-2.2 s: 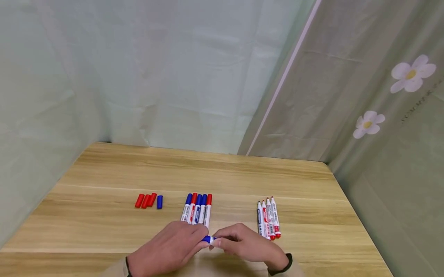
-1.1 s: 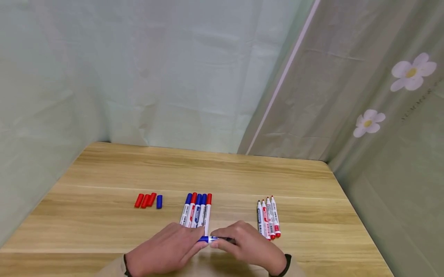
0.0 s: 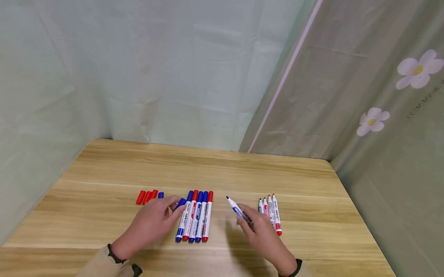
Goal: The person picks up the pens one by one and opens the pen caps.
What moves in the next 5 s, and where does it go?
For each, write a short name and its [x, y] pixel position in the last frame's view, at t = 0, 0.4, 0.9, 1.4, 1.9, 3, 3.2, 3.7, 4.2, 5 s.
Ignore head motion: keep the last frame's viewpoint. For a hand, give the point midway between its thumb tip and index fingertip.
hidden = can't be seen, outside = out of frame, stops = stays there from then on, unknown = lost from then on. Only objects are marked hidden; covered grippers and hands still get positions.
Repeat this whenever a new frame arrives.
white marker with blue tip: [240, 213] [241, 215] [240, 216] [241, 217] [242, 217] [251, 222] [252, 224] [250, 221] [254, 220] [256, 222]
blue marker cap: [180, 204] [174, 196] [168, 196] [167, 198] [167, 196] hidden hidden hidden [162, 197] [162, 197]
left hand: [177, 205] [166, 202] [160, 201] [159, 202] [157, 202] [162, 206] [164, 206] [168, 209] [169, 210] [170, 212]
right hand: [228, 214] [229, 218] [229, 219] [229, 220] [230, 221] [238, 217] [238, 225] [239, 224] [243, 223] [245, 223]

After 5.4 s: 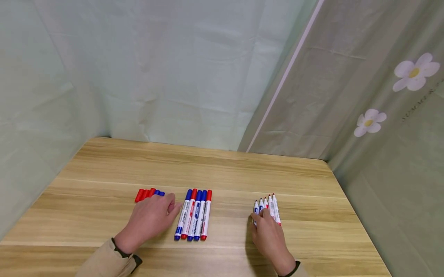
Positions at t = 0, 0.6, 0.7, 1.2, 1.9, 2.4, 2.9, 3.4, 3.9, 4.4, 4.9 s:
white marker with red tip: [206, 215] [206, 215] [206, 215] [206, 215] [206, 215] [210, 214] [217, 218] [217, 219] [218, 218] [214, 219] [207, 227]
red marker cap: [209, 195] [209, 195] [209, 195] [209, 195] [209, 195] [209, 195] [214, 201] [210, 203] [209, 201] [201, 206] [187, 225]
left hand: [169, 211] [169, 212] [169, 213] [170, 214] [173, 218] [172, 221] [173, 221] [173, 222] [175, 221] [183, 209] [189, 230]
right hand: [244, 222] [244, 221] [244, 221] [236, 220] [205, 226] [196, 231] [204, 235] [212, 235] [211, 223] [211, 226] [208, 226]

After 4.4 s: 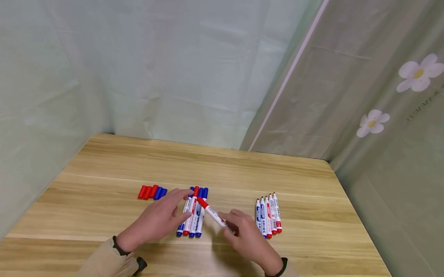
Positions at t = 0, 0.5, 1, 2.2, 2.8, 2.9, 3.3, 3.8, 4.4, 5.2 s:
white marker with red tip: [216, 216] [209, 224] [210, 230] [214, 237] [215, 234] [215, 233] [215, 236] [250, 209] [249, 205] [248, 215]
red marker cap: [203, 203] [188, 222] [191, 227] [203, 236] [204, 232] [203, 231] [203, 235] [169, 210] [171, 206] [167, 201]
left hand: [185, 206] [191, 227] [191, 232] [200, 244] [201, 242] [200, 240] [199, 241] [164, 223] [170, 211] [162, 202]
right hand: [212, 223] [209, 223] [205, 233] [197, 244] [201, 242] [201, 241] [201, 242] [234, 211] [238, 204] [237, 211]

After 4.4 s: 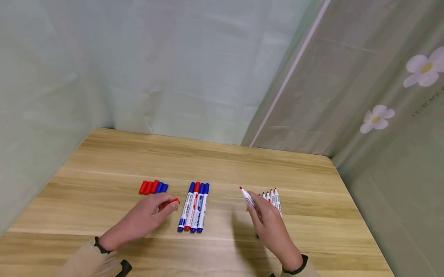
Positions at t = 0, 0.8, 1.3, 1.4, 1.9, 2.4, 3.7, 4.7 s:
white marker with red tip: [251, 202] [250, 211] [252, 211] [251, 211] [251, 210] [249, 211] [248, 211] [254, 210]
red marker cap: [173, 202] [168, 197] [167, 190] [168, 191] hidden hidden [167, 192] [167, 192]
left hand: [171, 207] [163, 198] [161, 191] [162, 191] [163, 192] [165, 195] [183, 217] [185, 218]
right hand: [240, 200] [239, 207] [237, 211] [237, 212] [236, 213] [236, 217] [236, 222] [243, 221]

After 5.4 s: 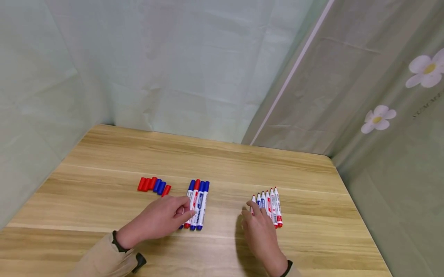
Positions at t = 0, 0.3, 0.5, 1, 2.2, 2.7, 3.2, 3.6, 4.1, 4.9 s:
white marker with blue tip: [203, 206] [203, 206] [203, 206] [203, 206] [215, 206] [217, 206] [219, 206] [216, 213] [209, 221] [205, 226]
blue marker cap: [207, 186] [207, 186] [207, 186] [207, 186] [214, 190] [207, 189] [205, 193] [199, 206] [192, 218] [189, 222]
left hand: [182, 217] [182, 217] [181, 216] [177, 209] [178, 215] [180, 215] [180, 212] [184, 209] [187, 222] [189, 228]
right hand: [236, 218] [232, 219] [227, 220] [215, 218] [200, 223] [208, 216] [218, 207] [219, 213] [214, 218] [192, 232]

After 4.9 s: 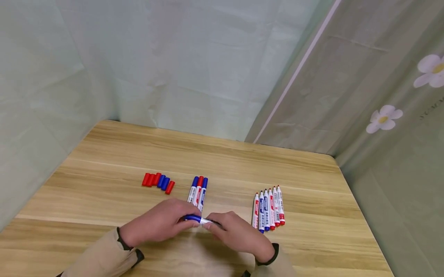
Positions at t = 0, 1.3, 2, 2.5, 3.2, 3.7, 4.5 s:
white marker with blue tip: [208, 222] [231, 204] [236, 206] [237, 220] [240, 222] [248, 220] [251, 216]
blue marker cap: [193, 219] hidden [177, 192] [177, 187] stops
right hand: [196, 228] [221, 204] [225, 203] [225, 217] [231, 220] [241, 220] [242, 217]

